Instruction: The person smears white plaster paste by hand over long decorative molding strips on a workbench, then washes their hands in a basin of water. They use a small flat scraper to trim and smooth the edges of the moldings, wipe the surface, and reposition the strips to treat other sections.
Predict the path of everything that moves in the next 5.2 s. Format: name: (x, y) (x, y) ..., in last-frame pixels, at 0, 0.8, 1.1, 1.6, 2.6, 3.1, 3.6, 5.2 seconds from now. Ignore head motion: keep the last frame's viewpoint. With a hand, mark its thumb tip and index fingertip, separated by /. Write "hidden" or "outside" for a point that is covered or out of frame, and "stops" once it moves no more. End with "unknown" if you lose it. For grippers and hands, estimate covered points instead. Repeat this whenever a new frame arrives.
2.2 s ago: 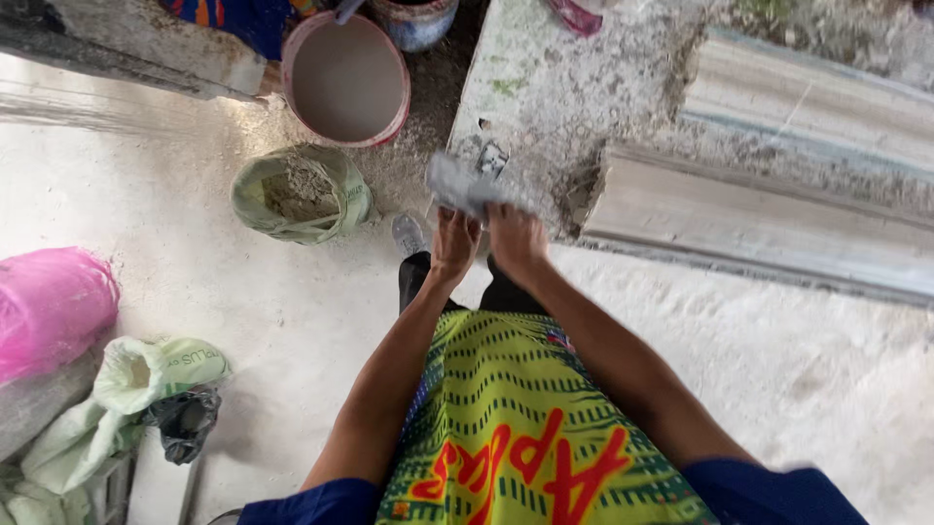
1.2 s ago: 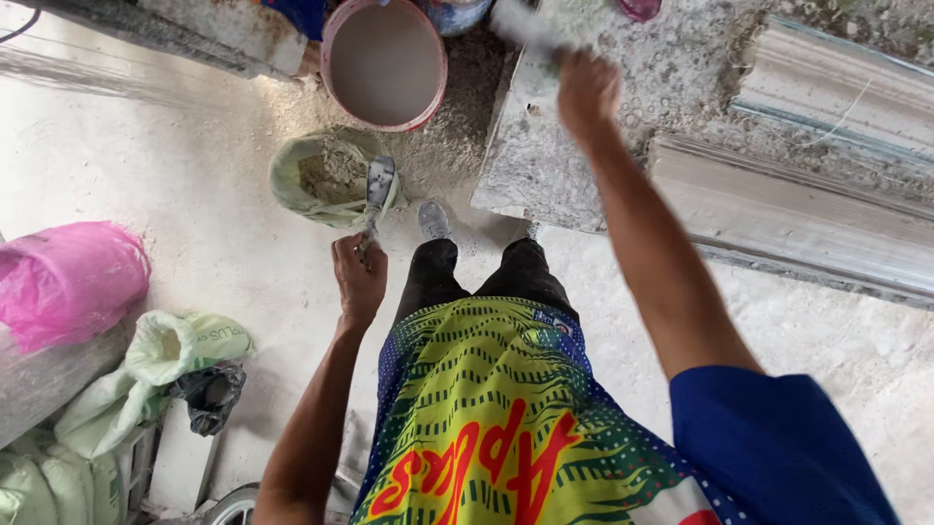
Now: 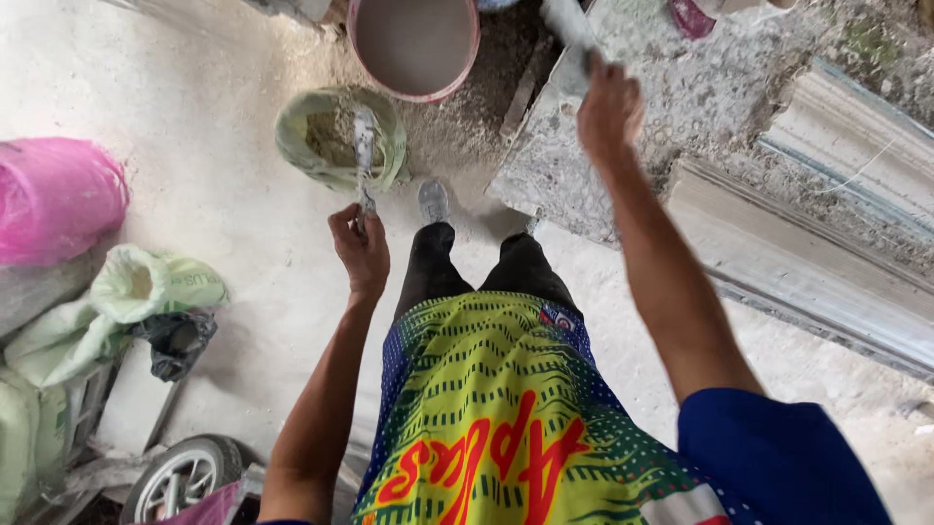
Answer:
small metal scraper with yellow-black handle: (363, 172) (505, 155) (533, 174) (516, 179) (364, 171) (388, 171) (325, 164) (674, 170)
dark flat profile scraping plate: (572, 32) (600, 117) (519, 181) (549, 140) (552, 116) (605, 85) (576, 183) outside
left hand: (372, 216)/(360, 210) (483, 188)/(483, 176) (515, 198)/(512, 191) (517, 200)/(514, 189) (365, 202)/(360, 200) (383, 198)/(380, 197) (327, 196)/(323, 193) (674, 210)/(657, 189)
right hand: (589, 85)/(591, 60) (590, 122)/(597, 108) (543, 204)/(539, 192) (547, 204)/(553, 189) (550, 123)/(566, 117) (591, 140)/(602, 110) (596, 211)/(584, 178) (910, 156)/(888, 140)

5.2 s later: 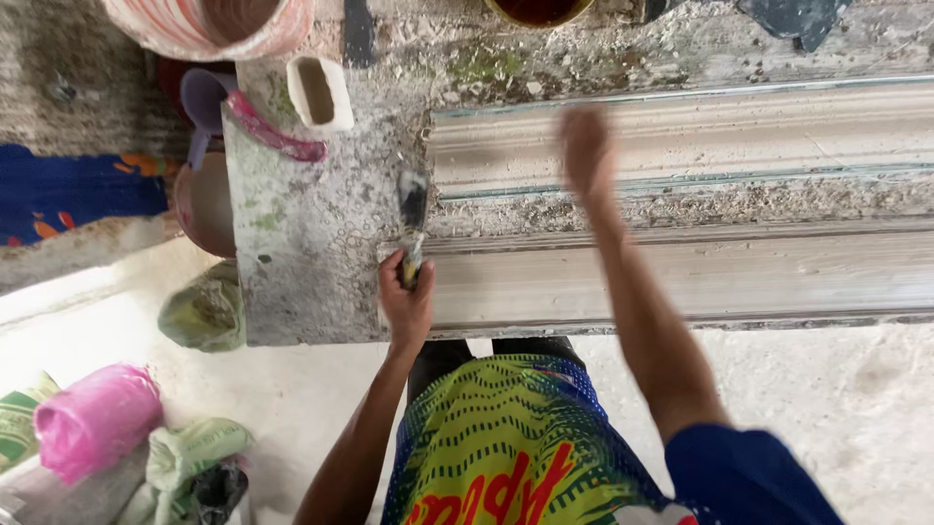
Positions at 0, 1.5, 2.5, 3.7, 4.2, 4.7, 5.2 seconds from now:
small metal scraper with yellow-black handle: (413, 230) (539, 201) (482, 191) (599, 171) (521, 176) (503, 189) (488, 186)
left hand: (431, 266)/(410, 253) (445, 211)/(432, 195) (369, 180)/(347, 152) (380, 194)/(361, 177) (407, 179)/(394, 174) (404, 183)/(391, 189) (414, 186)/(403, 184)
right hand: (606, 116)/(581, 110) (510, 205)/(501, 187) (478, 196)/(469, 183) (571, 177)/(589, 168) (509, 182)/(515, 164) (496, 191)/(493, 177) (481, 190)/(489, 177)

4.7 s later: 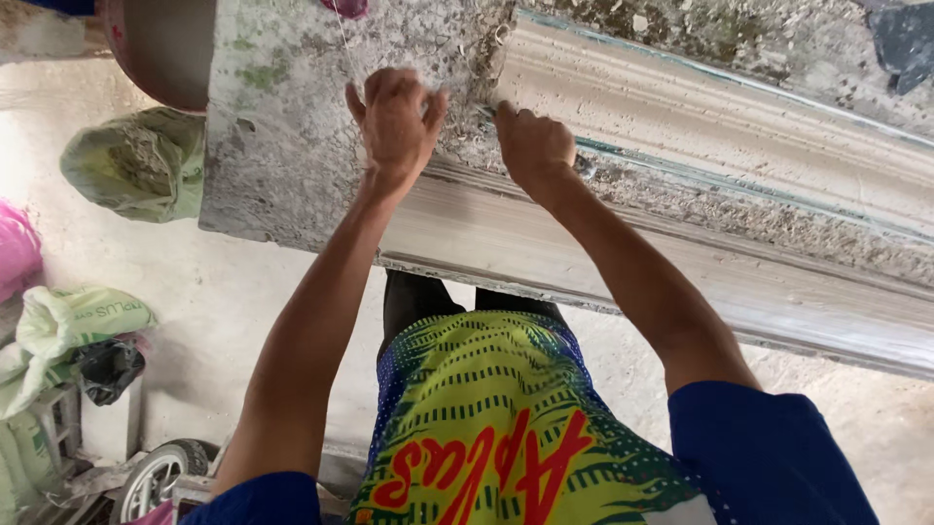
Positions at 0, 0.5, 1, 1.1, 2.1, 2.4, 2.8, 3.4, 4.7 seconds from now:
small metal scraper with yellow-black handle: (537, 137) (522, 128) (535, 171) (514, 165) (496, 189) (469, 184) (478, 187) (467, 186) (504, 191)
left hand: (438, 95)/(420, 96) (447, 101)/(435, 95) (480, 94)/(499, 84) (483, 102)/(504, 92) (519, 106)/(513, 119) (509, 91)/(503, 105) (516, 89)/(507, 105) (538, 94)/(523, 91) (553, 87)/(556, 72)
right hand: (530, 138)/(530, 121) (514, 130)/(525, 119) (520, 149)/(524, 150) (507, 143)/(509, 149) (498, 129)/(499, 141) (495, 135)/(487, 147) (497, 114)/(504, 124) (496, 120)/(512, 123) (499, 111)/(512, 113)

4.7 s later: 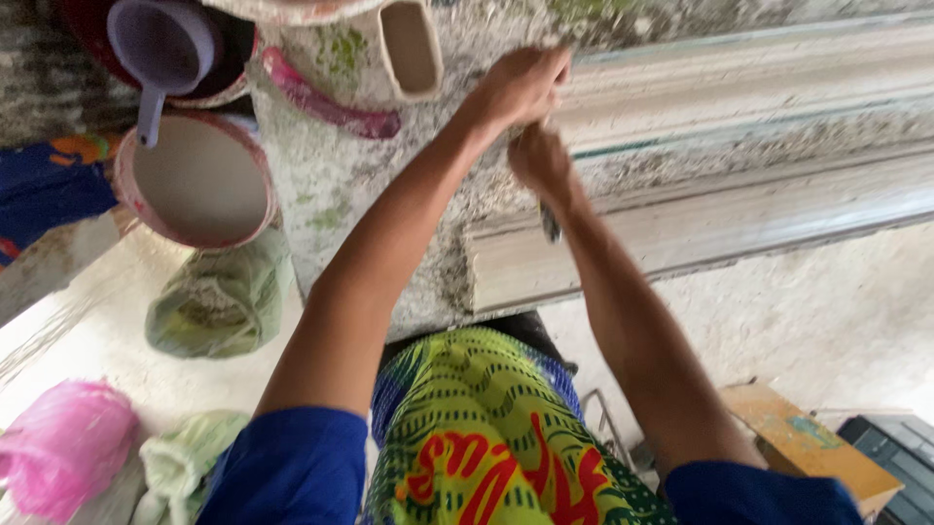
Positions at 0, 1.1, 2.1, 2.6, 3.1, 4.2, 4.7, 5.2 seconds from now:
small metal scraper with yellow-black handle: (546, 197) (536, 177) (545, 181) (551, 168) (558, 164) (559, 165) (566, 103) (552, 250)
left hand: (559, 89)/(558, 76) (517, 120)/(515, 100) (513, 129)/(503, 123) (511, 129)/(517, 134) (537, 150)/(541, 156) (541, 154)/(545, 155) (535, 154)/(539, 151) (525, 139)/(518, 140)
right hand: (515, 128)/(525, 124) (512, 123)/(513, 134) (529, 118)/(535, 123) (529, 112)/(538, 120) (540, 115)/(542, 124) (530, 100)/(542, 103) (522, 92)/(530, 88) (531, 223)/(533, 198)

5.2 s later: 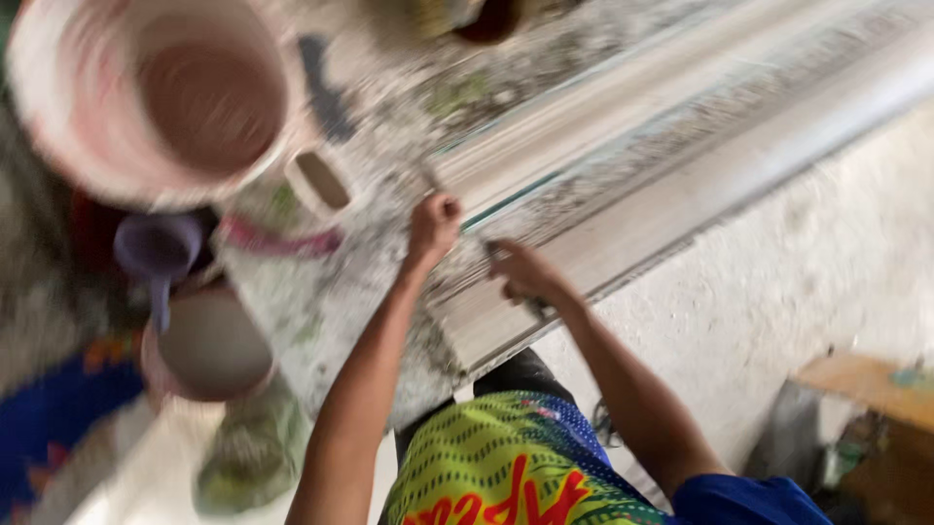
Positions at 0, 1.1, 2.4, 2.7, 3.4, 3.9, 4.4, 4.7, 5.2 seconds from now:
small metal scraper with yellow-black handle: (520, 283) (436, 270) (426, 260) (416, 233) (416, 239) (453, 322) (492, 329) (488, 308) (504, 264)
left hand: (457, 202)/(454, 205) (426, 200)/(413, 173) (410, 177)/(397, 179) (409, 174)/(387, 185) (407, 194)/(401, 184) (419, 197)/(408, 197) (418, 225)/(411, 233) (403, 226)/(391, 237) (410, 205)/(394, 212)
right hand: (489, 267)/(485, 246) (436, 281)/(423, 266) (425, 274)/(414, 256) (407, 241)/(402, 241) (416, 254)/(404, 239) (455, 347)/(458, 329) (490, 306)/(480, 287) (483, 279)/(474, 264) (503, 225)/(490, 225)

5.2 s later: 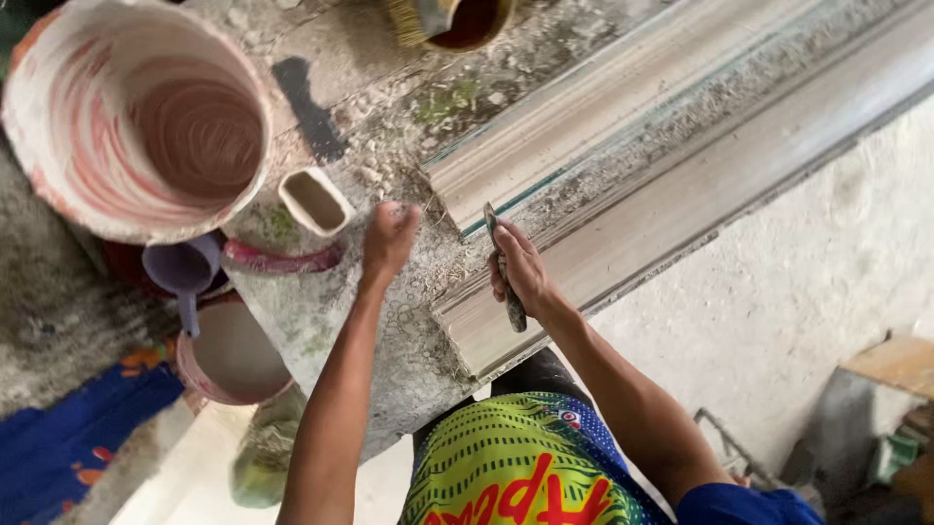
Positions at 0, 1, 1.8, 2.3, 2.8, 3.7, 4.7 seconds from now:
small metal scraper with yellow-black handle: (504, 270) (453, 177) (492, 217) (475, 216) (457, 221) (468, 272) (504, 269)
left hand: (412, 210)/(397, 217) (461, 213)/(463, 226) (471, 208)/(476, 215) (471, 210)/(475, 225) (468, 213)/(469, 217) (456, 163)/(454, 170) (414, 226)/(406, 227)
right hand: (500, 230)/(489, 229) (440, 135)/(434, 148) (445, 181)/(460, 178) (458, 184)/(459, 190) (435, 178)/(447, 174) (462, 270)/(465, 242) (508, 231)/(508, 226)

